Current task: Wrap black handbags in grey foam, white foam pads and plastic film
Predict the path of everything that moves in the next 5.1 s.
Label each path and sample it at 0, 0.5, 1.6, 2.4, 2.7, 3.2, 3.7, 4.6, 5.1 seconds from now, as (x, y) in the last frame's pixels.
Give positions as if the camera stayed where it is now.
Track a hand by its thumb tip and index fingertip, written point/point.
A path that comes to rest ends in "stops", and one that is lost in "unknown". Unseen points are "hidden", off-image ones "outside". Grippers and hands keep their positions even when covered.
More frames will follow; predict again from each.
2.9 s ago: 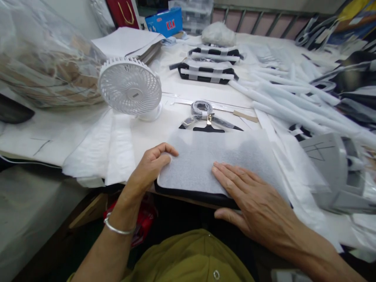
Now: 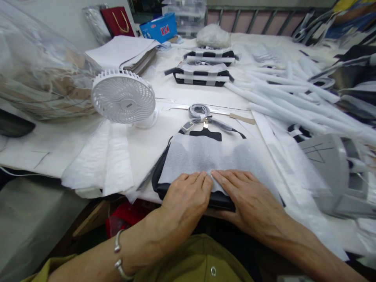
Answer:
grey foam sheet: (211, 159) (212, 161) (210, 154) (205, 148) (203, 154) (209, 155) (200, 153) (203, 162) (208, 163)
black handbag: (210, 168) (211, 169) (209, 168) (205, 162) (204, 173) (208, 174) (197, 170) (198, 178) (202, 175)
left hand: (200, 194)/(211, 181) (204, 192)/(211, 184) (195, 182)/(202, 169) (191, 186)/(204, 172) (183, 177)/(197, 168) (178, 168)/(191, 163) (194, 185)/(203, 173) (196, 207)/(203, 192) (184, 169)/(186, 161)
right hand: (217, 205)/(211, 178) (226, 198)/(213, 185) (225, 183)/(205, 173) (235, 172)/(215, 167) (239, 179)/(218, 166) (233, 181)/(221, 162) (233, 183)/(211, 168) (220, 198)/(204, 183) (220, 197)/(202, 183)

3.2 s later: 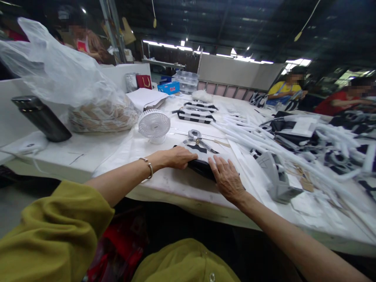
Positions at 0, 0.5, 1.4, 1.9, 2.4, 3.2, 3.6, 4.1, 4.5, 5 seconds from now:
grey foam sheet: (203, 155) (197, 155) (199, 162) (202, 164) (202, 167) (198, 161) stops
black handbag: (203, 161) (197, 161) (197, 167) stops
left hand: (185, 161)/(193, 160) (193, 175)/(199, 167) (195, 190)/(199, 180) (187, 167)/(188, 163) (190, 167)/(188, 155) (195, 184)/(202, 175) (188, 177)/(195, 176) (197, 177)/(192, 176) (192, 176)/(190, 177) (198, 190)/(195, 182)
right hand: (217, 174)/(209, 159) (217, 174)/(204, 166) (210, 189)/(200, 178) (210, 187)/(198, 177) (209, 187)/(197, 178) (207, 187)/(197, 178) (209, 187)/(195, 175) (206, 190)/(196, 175) (201, 193)/(194, 174) (201, 187)/(195, 175)

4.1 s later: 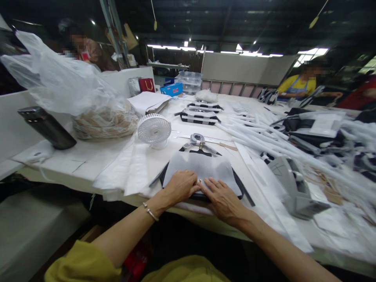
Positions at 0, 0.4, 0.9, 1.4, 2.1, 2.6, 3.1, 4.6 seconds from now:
grey foam sheet: (200, 168) (200, 167) (199, 168) (197, 169) (199, 167) (202, 172) (204, 176) (200, 176)
left hand: (200, 187)/(194, 185) (195, 185)/(193, 186) (202, 202)/(198, 192) (192, 195)/(199, 188) (195, 177)/(198, 177) (198, 178)/(205, 168) (199, 179)/(206, 168) (197, 168)/(194, 162)
right hand: (210, 201)/(199, 184) (206, 204)/(198, 183) (205, 198)/(198, 184) (206, 195)/(198, 182) (203, 204)/(198, 183) (206, 188)/(200, 176) (194, 143)/(199, 145) (199, 168)/(202, 162)

